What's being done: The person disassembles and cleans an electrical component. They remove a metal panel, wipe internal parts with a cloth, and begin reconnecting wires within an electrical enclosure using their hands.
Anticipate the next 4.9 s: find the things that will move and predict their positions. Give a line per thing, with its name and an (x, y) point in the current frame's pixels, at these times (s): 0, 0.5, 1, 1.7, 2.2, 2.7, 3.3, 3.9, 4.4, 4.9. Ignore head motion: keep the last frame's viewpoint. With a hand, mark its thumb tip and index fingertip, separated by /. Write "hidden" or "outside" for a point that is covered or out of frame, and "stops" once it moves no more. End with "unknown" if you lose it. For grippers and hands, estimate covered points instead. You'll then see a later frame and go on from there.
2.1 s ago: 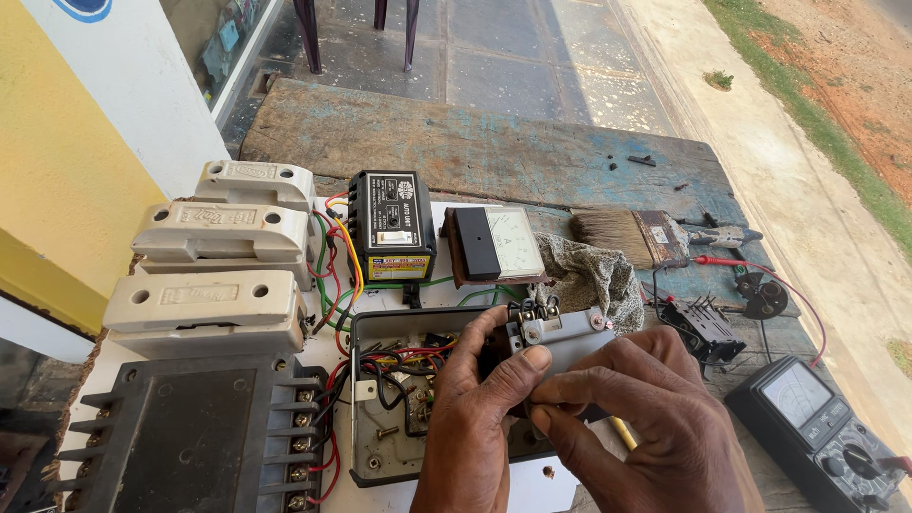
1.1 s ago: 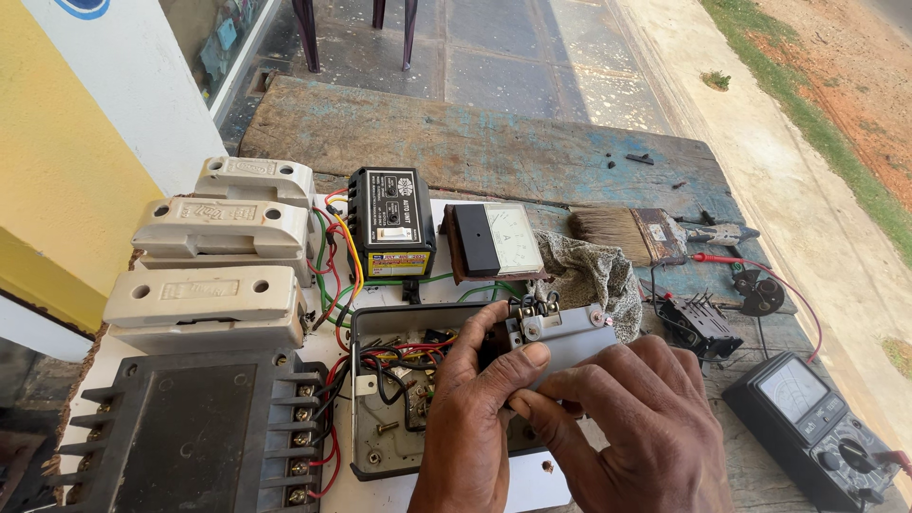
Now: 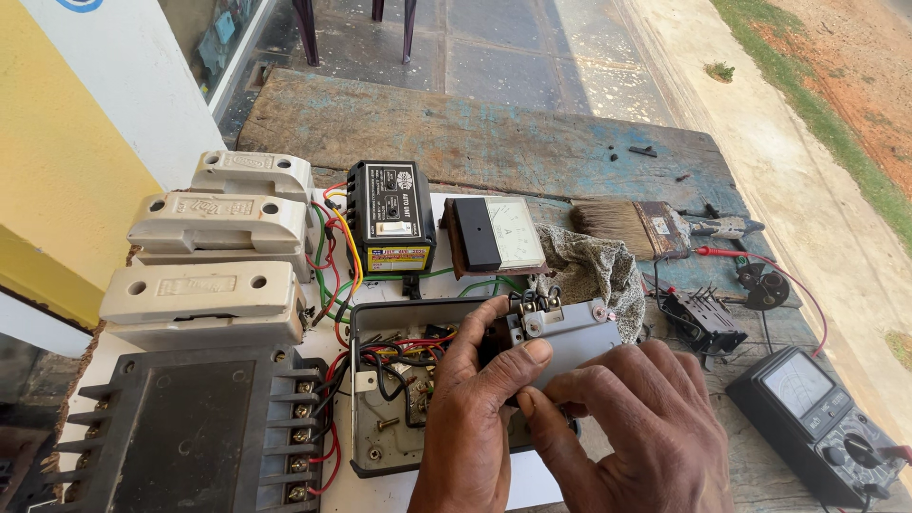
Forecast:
grey contactor with metal back plate: (561, 349) (563, 350) (565, 349) (562, 345) (564, 347) (567, 348) (564, 349) (569, 359) (377, 370) (341, 390)
left hand: (531, 341)/(518, 299) (531, 345)/(516, 302) (534, 342)/(520, 300) (534, 343)/(520, 302) (528, 340)/(518, 300) (530, 342)/(518, 301) (529, 345)/(515, 300) (529, 350)/(519, 306) (300, 374)/(332, 295) (258, 384)/(302, 283)
right hand: (528, 403)/(554, 394) (543, 412)/(552, 395) (529, 414)/(555, 375) (529, 406)/(554, 404) (537, 412)/(550, 401) (536, 409)/(552, 407) (524, 406)/(554, 418) (592, 396)/(599, 384) (610, 383)/(609, 369) (505, 394)/(487, 362)

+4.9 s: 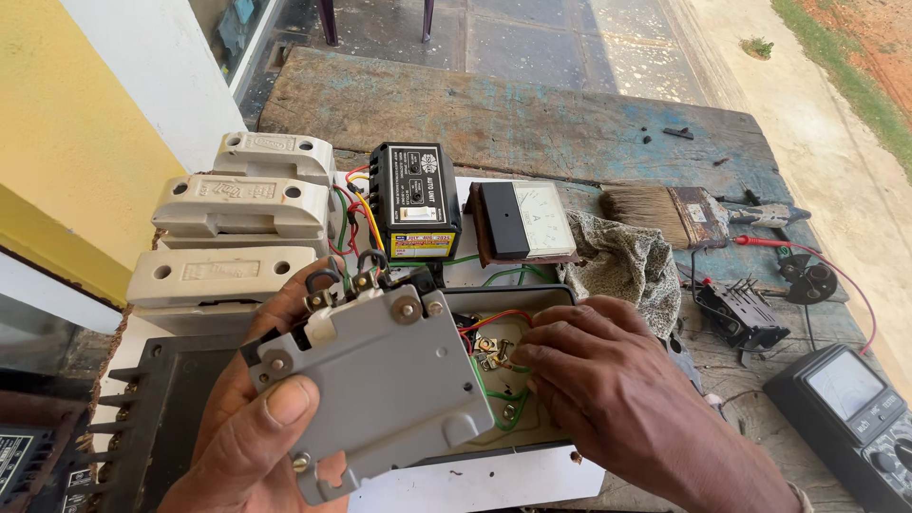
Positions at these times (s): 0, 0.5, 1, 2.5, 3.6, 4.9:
grey contactor with metal back plate: (373, 382) (360, 325) stops
green wire loop: (510, 399) (481, 395) (494, 381) (479, 397) (472, 394) (477, 400)
left hand: (292, 377)/(330, 270) (287, 333)/(323, 263) (284, 320)/(319, 272) stops
right hand: (538, 387)/(519, 354) (546, 401)/(516, 376) (553, 325)/(532, 299) (504, 369)/(483, 350) (486, 373)/(467, 352) (479, 378)/(468, 355)

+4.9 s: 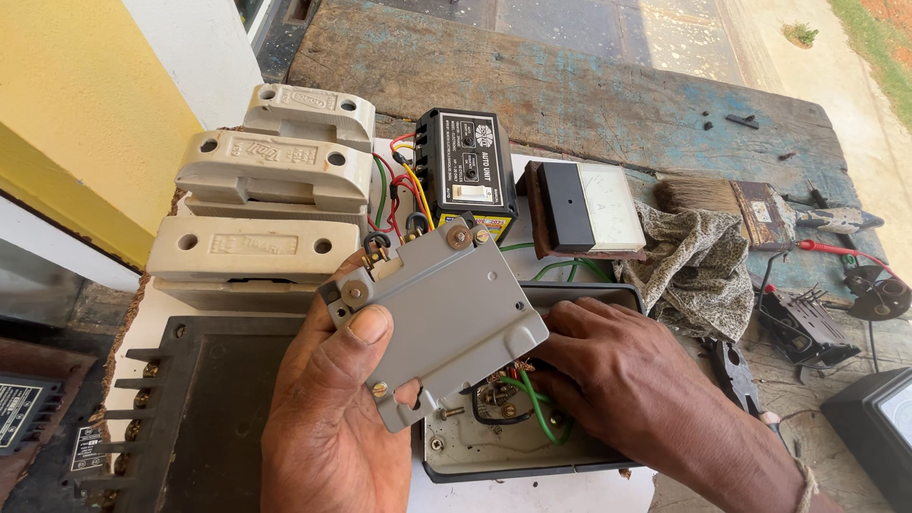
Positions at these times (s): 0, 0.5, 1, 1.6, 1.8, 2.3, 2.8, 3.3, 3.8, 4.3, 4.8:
green wire loop: (539, 408) (540, 406) (536, 406) (545, 407) (545, 408) (544, 409) (550, 414) (565, 416) stops
right hand: (537, 381)/(525, 354) (528, 390)/(502, 364) (534, 387)/(524, 366) (541, 393)/(523, 366) (544, 390)/(523, 362) (541, 394)/(516, 365) (539, 390)/(541, 371) (571, 364)/(553, 351) (598, 315)/(581, 327) (567, 364)/(551, 357) (550, 362)/(539, 352)

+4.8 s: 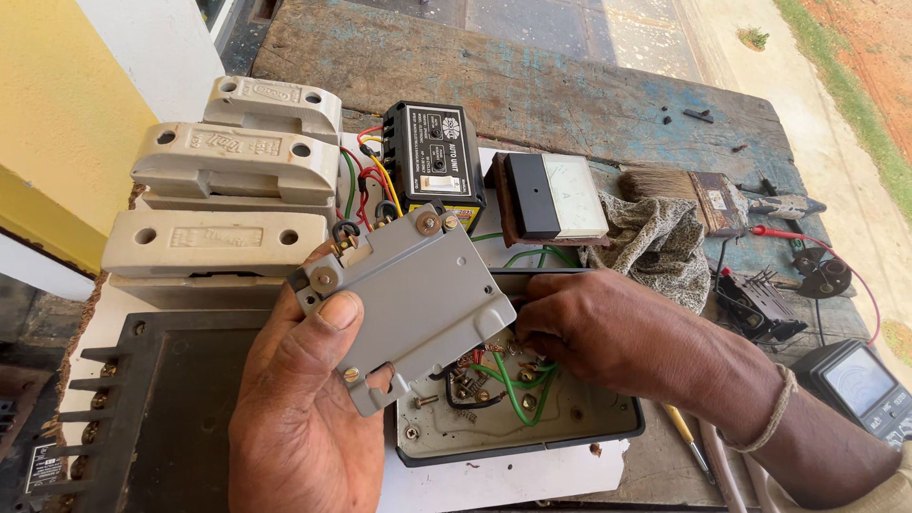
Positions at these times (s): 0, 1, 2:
grey contactor with metal back plate: (402, 301) (404, 303) (468, 342)
left hand: (331, 308)/(362, 234) (328, 308)/(358, 238) (407, 344)/(402, 246)
right hand: (523, 350)/(511, 341) (550, 367)/(513, 354) (629, 370)/(612, 342)

